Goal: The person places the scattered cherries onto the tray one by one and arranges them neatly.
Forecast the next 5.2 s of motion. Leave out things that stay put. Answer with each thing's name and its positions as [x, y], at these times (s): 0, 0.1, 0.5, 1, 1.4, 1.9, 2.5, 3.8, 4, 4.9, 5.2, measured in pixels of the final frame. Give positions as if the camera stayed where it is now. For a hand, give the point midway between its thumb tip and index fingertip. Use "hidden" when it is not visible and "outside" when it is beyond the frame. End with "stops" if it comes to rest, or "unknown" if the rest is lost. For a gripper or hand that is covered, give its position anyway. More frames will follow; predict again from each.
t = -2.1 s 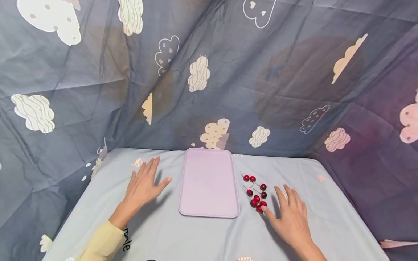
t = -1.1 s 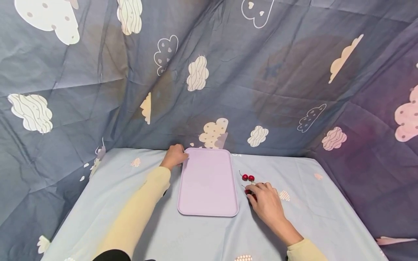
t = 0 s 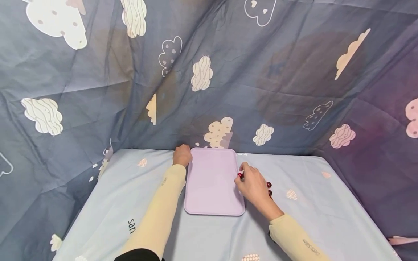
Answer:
dark red cherry: [240, 175] [234, 170] [219, 154] [212, 153] stops
dark red cherry: [268, 185] [268, 185] [268, 185] [268, 185] [268, 185] [268, 185] [268, 185] [268, 184] [267, 184] [248, 172] [232, 165]
right hand: [246, 175] [240, 168] [225, 154] [218, 153] [215, 155] [214, 155] [216, 151] [274, 183] [273, 183] [254, 173] [238, 166]

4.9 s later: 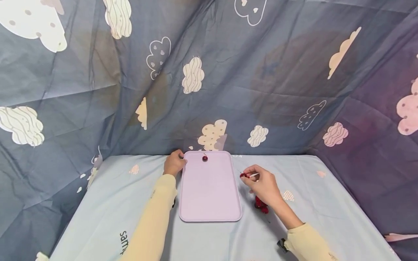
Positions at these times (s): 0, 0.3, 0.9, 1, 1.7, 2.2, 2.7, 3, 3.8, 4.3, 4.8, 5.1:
dark red cherry: [244, 175] [227, 168] [214, 158] [214, 156] [210, 158] stops
dark red cherry: [265, 194] [265, 194] [265, 194] [265, 194] [265, 194] [265, 194] [265, 194] [265, 194] [265, 194] [265, 193] [264, 187] [255, 177]
right hand: [250, 176] [234, 169] [221, 157] [220, 156] [216, 158] [217, 157] [217, 158] [219, 157] [269, 181] [271, 192] [270, 186] [261, 178]

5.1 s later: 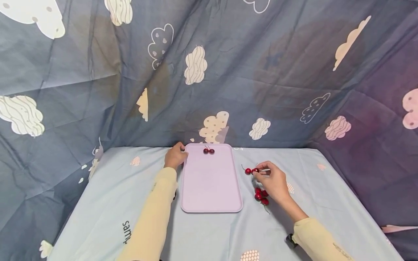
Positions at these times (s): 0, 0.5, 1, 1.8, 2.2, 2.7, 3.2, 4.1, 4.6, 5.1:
dark red cherry: [256, 170] [233, 161] [221, 152] [217, 151] stops
right hand: [262, 171] [239, 161] [227, 153] [223, 151] [222, 152] [222, 152] [227, 151] [265, 174] [271, 188] [269, 191]

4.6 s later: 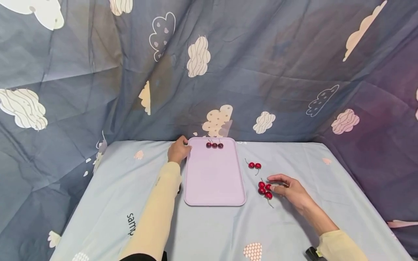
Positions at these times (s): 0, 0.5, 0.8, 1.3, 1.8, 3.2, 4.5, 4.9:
bright red cherry: [268, 187] [268, 187] [270, 181] [239, 165] [214, 155] [210, 153] stops
right hand: [275, 183] [273, 186] [274, 180] [245, 166] [222, 156] [216, 154] [255, 166] [267, 179]

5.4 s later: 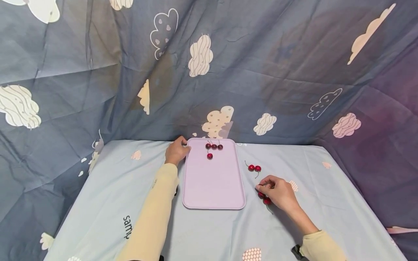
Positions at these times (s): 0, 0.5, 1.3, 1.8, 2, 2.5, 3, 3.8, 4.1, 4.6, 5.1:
bright red cherry: [259, 188] [260, 181] [260, 176] [259, 175] [255, 170] [231, 160] [220, 158] [216, 155] stops
right hand: [266, 187] [266, 182] [265, 176] [265, 174] [260, 169] [238, 161] [227, 160] [224, 157] [223, 156] [239, 156] [263, 175]

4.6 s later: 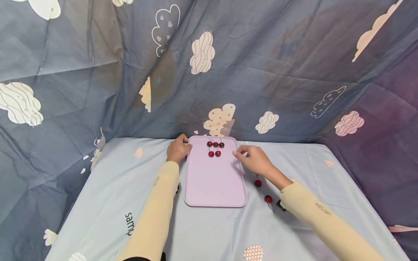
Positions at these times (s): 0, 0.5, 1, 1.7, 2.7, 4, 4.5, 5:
bright red cherry: [258, 183] [258, 183] [258, 183] [256, 180] [227, 155] [224, 155] stops
right hand: [241, 155] [264, 174] [265, 181] [263, 179] [234, 156] [260, 152] [269, 163] [266, 167]

